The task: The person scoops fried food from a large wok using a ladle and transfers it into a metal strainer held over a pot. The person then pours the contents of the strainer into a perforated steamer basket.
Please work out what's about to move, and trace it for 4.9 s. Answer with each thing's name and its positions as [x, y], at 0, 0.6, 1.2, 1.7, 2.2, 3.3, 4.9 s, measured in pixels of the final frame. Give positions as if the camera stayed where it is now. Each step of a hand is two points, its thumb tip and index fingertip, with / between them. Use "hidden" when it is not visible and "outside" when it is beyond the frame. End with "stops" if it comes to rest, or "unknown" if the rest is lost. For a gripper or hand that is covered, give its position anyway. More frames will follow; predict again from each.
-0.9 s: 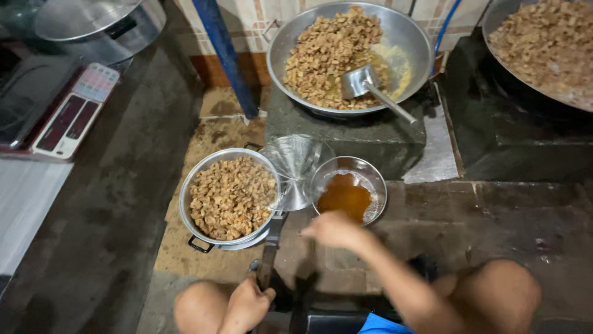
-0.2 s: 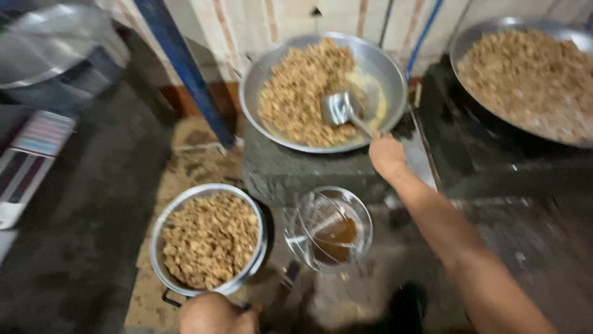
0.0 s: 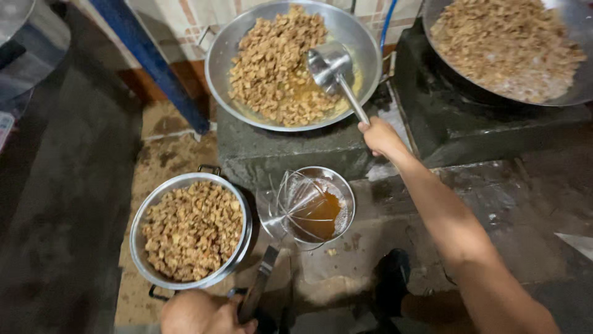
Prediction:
metal ladle: [338, 78] [362, 191] [324, 220] [330, 213] [328, 205] [338, 197] [342, 38]
wire strainer with long dark handle: [290, 218] [269, 207] [266, 203] [266, 205] [260, 208] [303, 213] hidden
left hand: [253, 321]/[249, 300] [222, 330]/[204, 314] outside/[208, 304] [226, 326]/[221, 307] outside/[208, 312] [220, 316]/[213, 298] unknown
right hand: [362, 125]/[366, 130] [393, 258]/[393, 264] [347, 243]/[338, 246] [348, 230]/[336, 235] [341, 215]/[332, 223] [371, 263]/[374, 243] [372, 75]/[377, 67]

